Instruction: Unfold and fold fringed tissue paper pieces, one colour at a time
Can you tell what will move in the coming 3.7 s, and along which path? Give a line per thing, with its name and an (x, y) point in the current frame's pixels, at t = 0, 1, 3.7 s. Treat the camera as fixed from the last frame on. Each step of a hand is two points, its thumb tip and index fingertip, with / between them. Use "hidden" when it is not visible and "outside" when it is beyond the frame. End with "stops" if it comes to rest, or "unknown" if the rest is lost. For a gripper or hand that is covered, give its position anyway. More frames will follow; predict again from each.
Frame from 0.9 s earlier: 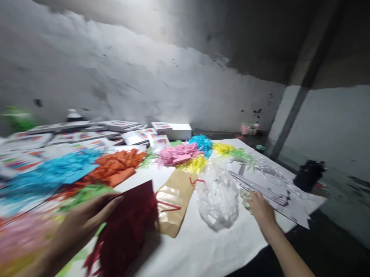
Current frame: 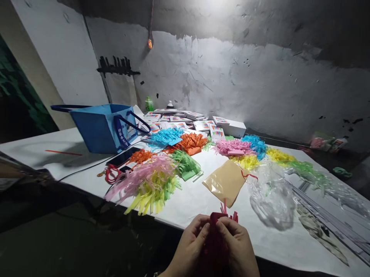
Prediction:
stack of red fringed tissue paper: (217, 245) (216, 249) (214, 145)
left hand: (212, 224)/(218, 224) (212, 224)/(215, 232) (250, 255)/(245, 256)
right hand: (215, 223)/(213, 228) (220, 229)/(223, 224) (266, 263)/(258, 261)

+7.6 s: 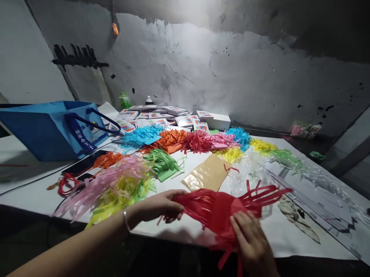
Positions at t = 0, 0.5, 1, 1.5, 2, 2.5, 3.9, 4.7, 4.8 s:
red fringed tissue sheet: (221, 213) (198, 222) (201, 222) (190, 222) (188, 224) (192, 224) (195, 215) (192, 214) (193, 217)
left hand: (182, 208)/(192, 203) (190, 238)/(197, 232) (187, 236)/(195, 234) (166, 215)/(169, 204) (172, 216)/(174, 207) (184, 230)/(187, 235) (181, 211)/(180, 220) (184, 210)/(186, 203) (187, 215)/(191, 210)
right hand: (246, 232)/(234, 220) (223, 235)/(209, 222) unknown

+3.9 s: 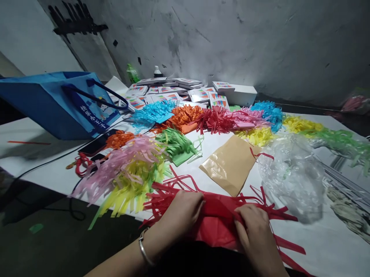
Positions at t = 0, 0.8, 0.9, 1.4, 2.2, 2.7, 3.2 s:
red fringed tissue sheet: (219, 209) (214, 209) (216, 213) stops
left hand: (201, 203)/(200, 212) (204, 202)/(206, 193) (209, 208)/(213, 203) (203, 211)/(202, 216) (211, 213)/(210, 218) (202, 206)/(202, 211) (211, 213)/(207, 216)
right hand: (240, 217)/(233, 215) (232, 219)/(220, 212) (229, 219)/(220, 212) (234, 219)/(229, 220) (219, 218)/(214, 216) (239, 211)/(237, 218) (225, 214)/(218, 216)

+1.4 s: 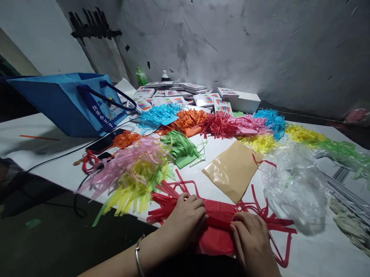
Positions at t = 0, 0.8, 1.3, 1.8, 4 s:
left hand: (205, 215)/(204, 220) (213, 218)/(212, 222) (204, 210)/(203, 215) (213, 218)/(209, 221) unknown
right hand: (236, 226)/(230, 226) (222, 223)/(216, 221) (241, 218)/(238, 224) (227, 219)/(220, 221) unknown

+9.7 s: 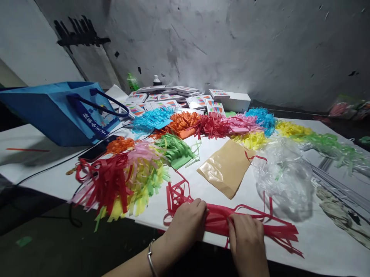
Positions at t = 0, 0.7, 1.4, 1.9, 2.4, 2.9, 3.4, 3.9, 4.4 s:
red fringed tissue sheet: (217, 219) (218, 218) (222, 217) (212, 217) (213, 230) (212, 228) (213, 235) (213, 239) (210, 239)
left hand: (200, 211)/(202, 217) (201, 212)/(202, 219) (198, 212)/(201, 218) (196, 207)/(200, 209) (200, 231)/(202, 238) (203, 222)/(204, 227) (198, 224)/(197, 232) (200, 234)/(202, 243) (201, 233)/(203, 238)
right hand: (232, 220)/(227, 221) (230, 232)/(229, 221) (243, 231)/(250, 218) (215, 242)/(211, 225) (229, 244)/(221, 239) (228, 236)/(219, 228) (233, 236)/(230, 241) (228, 248)/(223, 247) (221, 248)/(214, 240)

